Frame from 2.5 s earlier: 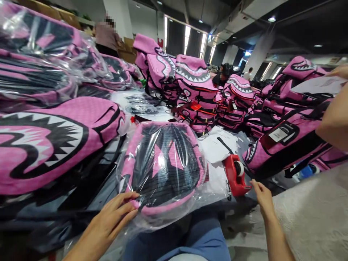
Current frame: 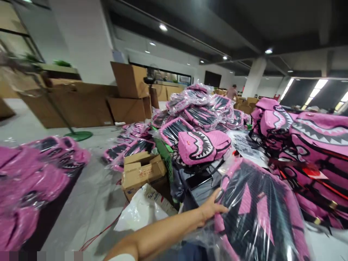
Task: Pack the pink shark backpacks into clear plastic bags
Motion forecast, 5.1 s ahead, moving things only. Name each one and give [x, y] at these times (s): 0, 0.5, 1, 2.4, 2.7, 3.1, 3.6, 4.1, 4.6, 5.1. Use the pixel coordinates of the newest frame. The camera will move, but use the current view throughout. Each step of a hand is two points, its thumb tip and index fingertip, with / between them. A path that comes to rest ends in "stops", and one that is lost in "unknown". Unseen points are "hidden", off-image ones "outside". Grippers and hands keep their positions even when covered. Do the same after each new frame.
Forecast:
pink shark backpack in clear bag: [258, 214] [258, 181] [231, 57] hidden hidden hidden hidden hidden hidden hidden
pink shark backpack: [204, 146] [204, 146] [204, 146] [210, 170] [231, 221] [237, 229] [240, 217] [240, 210] [239, 222] [244, 223]
left hand: [227, 211]/[224, 189] [244, 226]/[249, 197] [196, 140]/[194, 137] [229, 156]/[216, 163] outside [226, 169]/[224, 169] [227, 156]/[225, 158] [216, 158]/[216, 163] [242, 152]/[239, 152] [271, 200]/[278, 193]

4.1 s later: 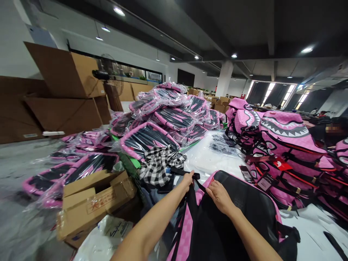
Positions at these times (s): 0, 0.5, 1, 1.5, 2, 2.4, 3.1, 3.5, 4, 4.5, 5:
pink shark backpack: [228, 221] [230, 249] [233, 237] [231, 244] outside [229, 259] [234, 230] [234, 246] [230, 248] [235, 244] [233, 235]
left hand: [197, 166]/[197, 170] [225, 159]/[221, 160] [255, 203]/[260, 193] [276, 225]/[281, 230] [309, 242]/[317, 240] outside/[259, 259] [241, 190]/[236, 173] [232, 208]/[233, 190] [233, 202]/[228, 188] [250, 223]/[246, 199] [249, 219]/[248, 201]
right hand: [207, 187]/[206, 193] [220, 210]/[216, 210] [293, 218]/[296, 231] [289, 242]/[291, 244] [314, 237]/[316, 238] [258, 186]/[263, 185] [257, 193]/[258, 189] [257, 215]/[257, 206] [246, 201]/[247, 199] [258, 200]/[253, 190] [253, 196]/[254, 191]

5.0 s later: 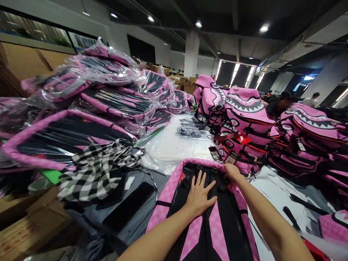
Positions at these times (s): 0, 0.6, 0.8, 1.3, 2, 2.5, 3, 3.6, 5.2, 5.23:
pink shark backpack: [204, 216] [208, 245] [205, 243] [200, 247] [202, 237] [206, 214] [196, 196] [200, 190] [167, 258] [167, 258]
clear plastic bag: hidden hidden hidden hidden hidden [180, 141] [180, 141] [179, 144] [148, 208] [146, 217]
left hand: [217, 198]/[216, 181] [216, 191]/[214, 178] [211, 189]/[212, 182] outside [207, 215]/[205, 190] [213, 219]/[208, 189] [213, 202]/[212, 181] [209, 194]/[212, 180] [173, 240]/[166, 236] [173, 244]/[166, 239]
right hand: [221, 174]/[222, 169] [218, 201]/[212, 193] [207, 223]/[201, 212] [208, 214]/[203, 201] outside [202, 177]/[196, 171] [191, 144]/[193, 145] [198, 135]/[199, 137] unknown

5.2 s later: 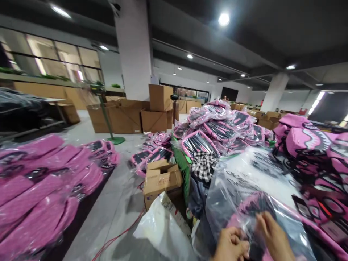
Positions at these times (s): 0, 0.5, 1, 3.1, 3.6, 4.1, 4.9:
pink shark backpack: [261, 232] [261, 232] [261, 232] hidden hidden [283, 254] [268, 238]
clear plastic bag: [250, 196] [256, 212] [241, 230] hidden hidden outside [245, 239]
left hand: [251, 239]/[241, 236] [242, 232]/[246, 212] [199, 212]/[199, 204] unknown
right hand: [259, 206]/[263, 219] [256, 211]/[255, 213] outside unknown

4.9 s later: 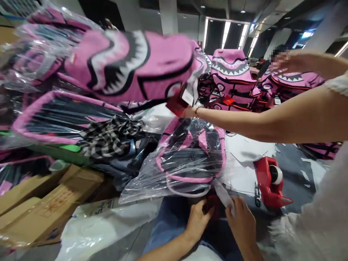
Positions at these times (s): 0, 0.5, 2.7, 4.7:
pink shark backpack: [191, 151] [191, 151] [191, 151] [208, 156]
clear plastic bag: [179, 163] [179, 163] [179, 163] [200, 169]
small white translucent packet: [223, 195] [226, 199] [222, 218] hidden
left hand: [214, 205]/[214, 203] [227, 217]/[228, 214] [230, 231]/[233, 232] [138, 208]/[141, 208]
right hand: [230, 204]/[228, 198] [235, 207]/[233, 192] [262, 234]/[257, 220] [198, 183]/[192, 171]

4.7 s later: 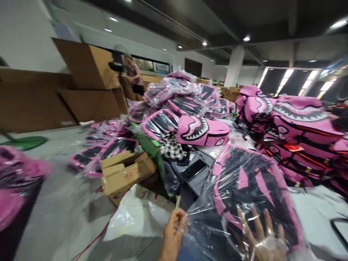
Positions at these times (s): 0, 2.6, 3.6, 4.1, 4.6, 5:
pink shark backpack: [256, 203] [243, 189] [244, 190] [244, 191] [243, 191] [248, 192]
clear plastic bag: [242, 214] [235, 215] [239, 210] [241, 203] stops
left hand: [184, 220]/[184, 221] [186, 210]/[177, 218] [185, 219]/[180, 219] [189, 196]/[190, 201] [239, 255]/[231, 228] [228, 235]/[225, 230]
right hand: [240, 230]/[237, 211] outside outside outside outside outside

